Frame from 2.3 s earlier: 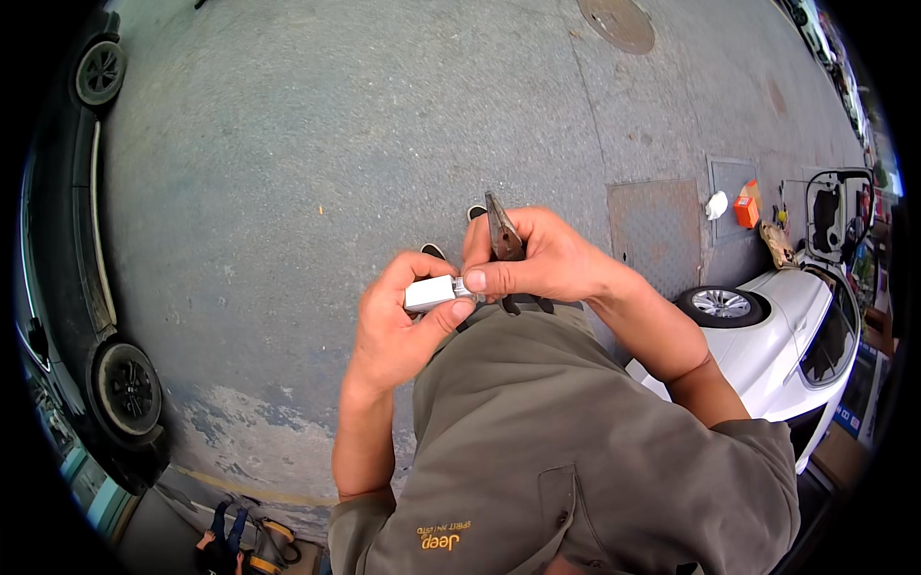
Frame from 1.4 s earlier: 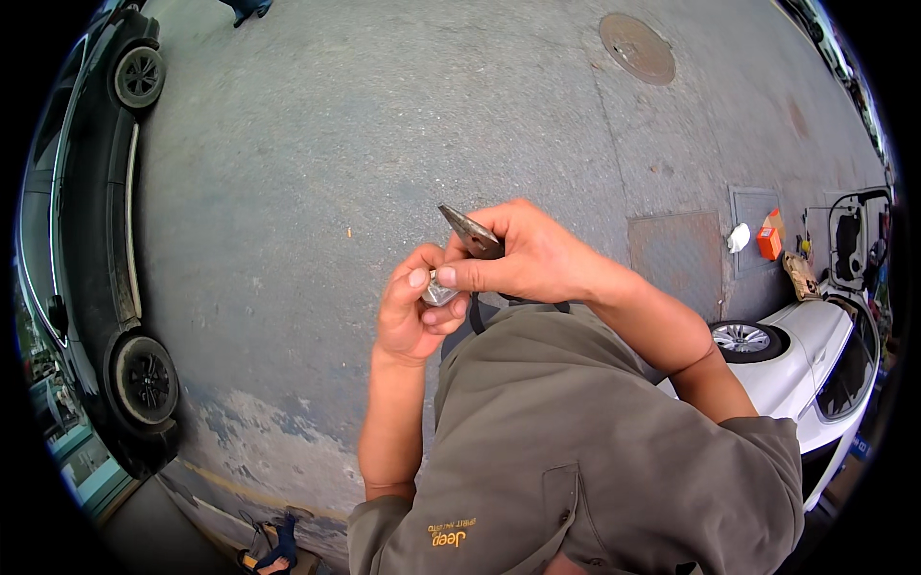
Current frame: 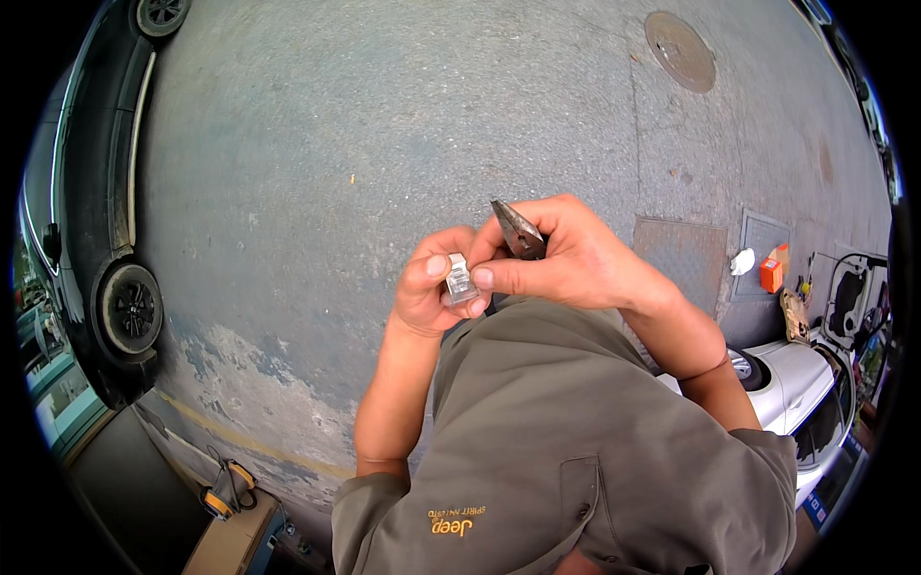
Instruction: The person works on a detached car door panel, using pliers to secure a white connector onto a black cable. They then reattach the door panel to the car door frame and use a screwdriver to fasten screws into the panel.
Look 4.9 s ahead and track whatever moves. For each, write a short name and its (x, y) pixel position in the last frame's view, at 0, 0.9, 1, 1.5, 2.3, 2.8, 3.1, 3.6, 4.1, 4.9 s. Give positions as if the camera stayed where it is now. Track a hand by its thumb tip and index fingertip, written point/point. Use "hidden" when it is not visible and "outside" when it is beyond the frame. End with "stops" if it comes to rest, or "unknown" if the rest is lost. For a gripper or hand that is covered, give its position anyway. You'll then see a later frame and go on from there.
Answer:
small white and clear connector module: (458, 282) (634, 307) (673, 311) (766, 310) (846, 241) (855, 227) (868, 257) (870, 277) (865, 297) (844, 326)
needle-nose pliers: (524, 239) (664, 334) (691, 338) (761, 336) (817, 326) (848, 285) (862, 279) (868, 284) (864, 301) (844, 327)
left hand: (430, 253)/(472, 265) (628, 318)/(617, 286) (666, 317)/(658, 292) (761, 319)/(761, 312) (845, 247)/(843, 245) (855, 231)/(853, 230) (867, 262)/(867, 262) (868, 280)/(870, 280) (865, 296)/(864, 299) (836, 310)/(834, 310)
right hand: (480, 276)/(483, 274) (655, 336)/(656, 314) (689, 335)/(693, 316) (765, 329)/(764, 320) (821, 318)/(816, 314) (850, 277)/(847, 273) (864, 274)/(862, 269) (870, 283)/(869, 278) (866, 300)/(864, 299) (845, 323)/(843, 327)

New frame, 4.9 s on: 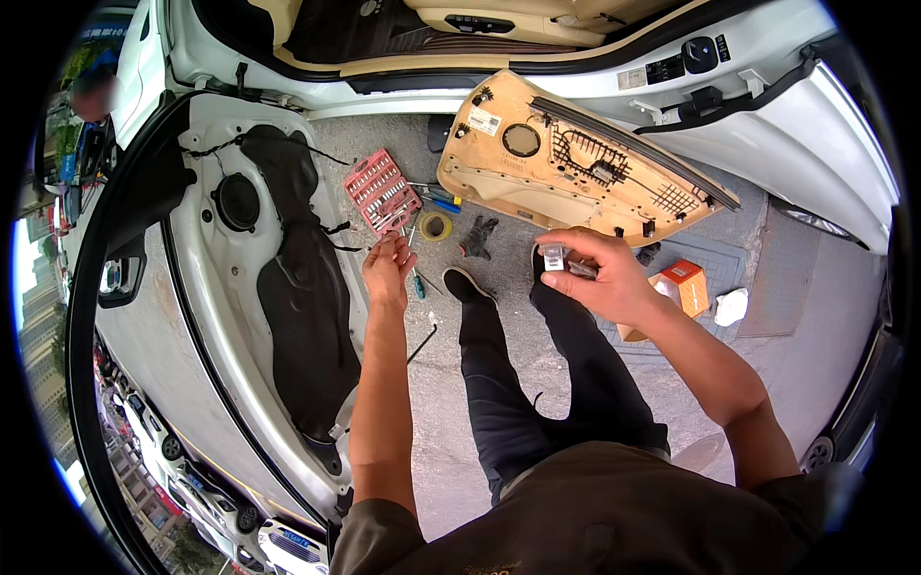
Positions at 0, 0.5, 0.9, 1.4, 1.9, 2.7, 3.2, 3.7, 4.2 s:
small white and clear connector module: (553, 257) (526, 207) (469, 185) (435, 165) (437, 175) (441, 172) (447, 168) stops
needle-nose pliers: (581, 267) (545, 216) (489, 189) (457, 166) (458, 178) (462, 173) (466, 169) stops
long black wrapped cable: (312, 148) (312, 148) (305, 146) (354, 162) (380, 180) (383, 180) (388, 176) (389, 173) (394, 167)
left hand: (388, 237)/(397, 234) (368, 185)/(372, 185) (348, 155)/(348, 153) (389, 155)/(395, 150) (406, 169)/(416, 167) (423, 172)/(426, 167) (427, 175)/(425, 169) (430, 174)/(430, 167) (433, 169)/(431, 165)
right hand: (547, 280)/(539, 245) (522, 222)/(525, 199) (469, 199)/(467, 180) (437, 178)/(432, 156) (439, 189)/(433, 167) (444, 184)/(439, 165) (450, 179)/(444, 163) stops

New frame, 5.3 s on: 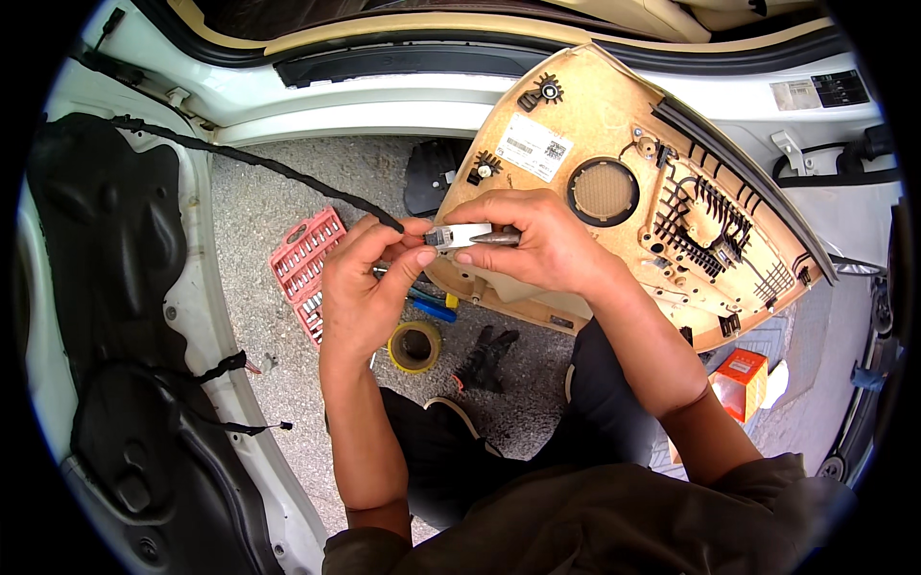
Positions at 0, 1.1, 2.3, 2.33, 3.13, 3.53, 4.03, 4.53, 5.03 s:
small white and clear connector module: (459, 236) (457, 234) (453, 250) (453, 249) (462, 240) (459, 232) (465, 207) (454, 214) (449, 225)
needle-nose pliers: (501, 237) (497, 243) (498, 231) (497, 231) (495, 222) (493, 215) (506, 199) (496, 212) (486, 227)
long black wrapped cable: (266, 164) (265, 161) (254, 155) (252, 156) (248, 162) (267, 158) (310, 135) (253, 145) (254, 155)
left hand: (428, 249)/(422, 232) (423, 241)/(421, 216) (418, 242)/(423, 233) (420, 245)/(424, 236) (431, 249)/(432, 235) (430, 236)/(433, 223) (434, 228)/(422, 213) (423, 239)/(413, 227) (422, 243)/(408, 234)
right hand: (467, 262)/(453, 225) (468, 260)/(453, 222) (464, 239)/(442, 237) (464, 239)/(441, 238) (461, 225)/(443, 233) (462, 214)/(447, 223) (459, 210)/(458, 200) (450, 230)/(440, 203) (442, 247)/(431, 218)

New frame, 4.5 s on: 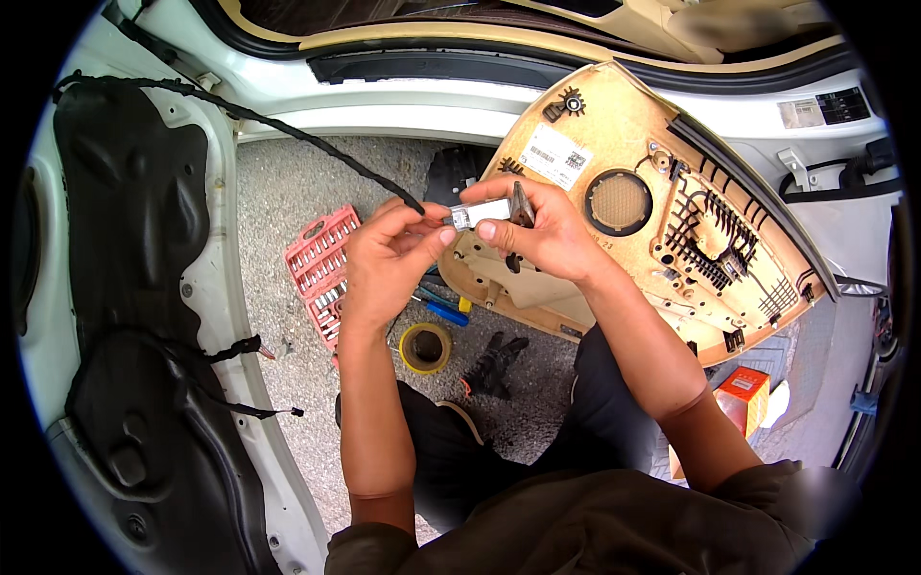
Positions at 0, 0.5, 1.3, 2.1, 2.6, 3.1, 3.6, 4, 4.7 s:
needle-nose pliers: (521, 213) (511, 225) (515, 225) (515, 227) (517, 236) (514, 225) (516, 235) (522, 244) (510, 250)
long black wrapped cable: (291, 131) (290, 141) (289, 153) (288, 157) (284, 160) (285, 138) (285, 152) (284, 142) (291, 149)
left hand: (449, 235)/(441, 223) (448, 239)/(434, 230) (452, 238)/(446, 224) (449, 238)/(444, 222) (451, 245)/(445, 227) (445, 232)/(442, 218) (438, 217)/(446, 216) (427, 209)/(443, 207) (431, 198)/(440, 203)
right hand: (477, 227)/(468, 202) (468, 242)/(460, 214) (472, 237)/(468, 213) (469, 242)/(468, 211) (472, 246)/(472, 215) (469, 238)/(465, 211) (477, 216)/(468, 217) (490, 208)/(461, 213) (482, 201)/(454, 217)

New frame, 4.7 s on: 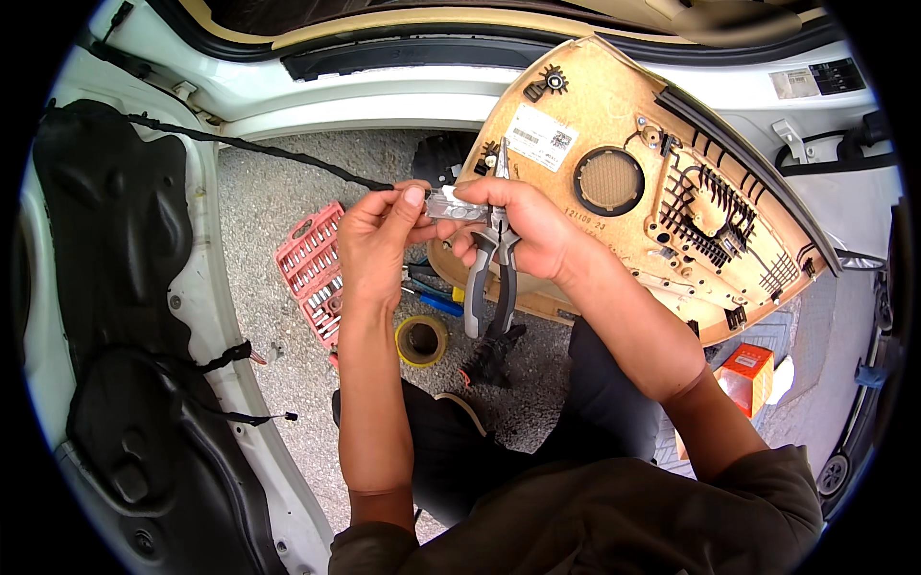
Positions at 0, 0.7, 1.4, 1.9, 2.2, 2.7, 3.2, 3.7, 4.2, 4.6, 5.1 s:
small white and clear connector module: (456, 206) (453, 207) (454, 202) (457, 199) (468, 194) (470, 197) (468, 200) (486, 221) (485, 224) (483, 220) (476, 222)
needle-nose pliers: (497, 237) (493, 208) (488, 213) (492, 206) (504, 200) (508, 212) (507, 213) (510, 233) stops
long black wrapped cable: (266, 151) (257, 135) (247, 138) (250, 136) (246, 135) (252, 133) (252, 133) (257, 131) (262, 144) (259, 142) (248, 133)
left hand: (411, 189)/(422, 193) (413, 209)/(417, 200) (416, 215)/(415, 202) (411, 213)/(411, 199) (398, 207)/(408, 192) (414, 214)/(423, 202) (414, 215)/(420, 203) (417, 221)/(429, 207) (429, 227)/(438, 213) (427, 225)/(437, 212) (378, 216)/(409, 195)
right hand: (464, 188)/(437, 207) (445, 220)/(436, 197) (440, 227)/(434, 202) (441, 220)/(439, 195) (451, 211)/(445, 189) (475, 198)/(456, 189) (485, 201)/(457, 193) (516, 215)/(472, 212) (514, 223)/(470, 217) (510, 222)/(467, 216) (497, 223)/(462, 215)

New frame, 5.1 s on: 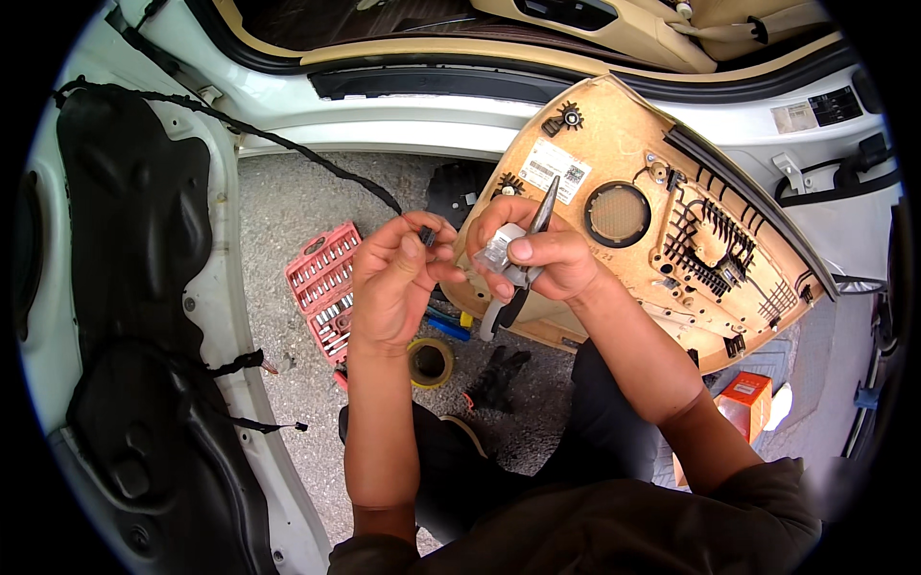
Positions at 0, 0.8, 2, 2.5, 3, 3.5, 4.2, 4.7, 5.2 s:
small white and clear connector module: (499, 247) (486, 224) (497, 216) (491, 231) (491, 233) (483, 236) (478, 252) (471, 231) (477, 229)
needle-nose pliers: (530, 259) (522, 229) (533, 221) (531, 229) (530, 234) (521, 236) (506, 260) (515, 232) (517, 234)
long black wrapped cable: (285, 144) (301, 90) (310, 77) (272, 164) (281, 162) (288, 151) (291, 164) (290, 156) (293, 163)
left hand: (407, 237)/(436, 218) (427, 227)/(439, 217) (413, 219)/(428, 203) (422, 246)/(429, 229) (441, 250)/(443, 241) (438, 248)/(441, 240) (442, 256)/(437, 251) (427, 232)/(431, 229) (440, 227)/(438, 228)
right hand: (520, 249)/(486, 241) (486, 232)/(475, 213) (509, 236)/(491, 210) (499, 246)/(485, 223) (494, 252)/(481, 230) (488, 257)/(474, 235) (483, 269)/(477, 247) (470, 243)/(461, 221) (473, 231)/(461, 226)

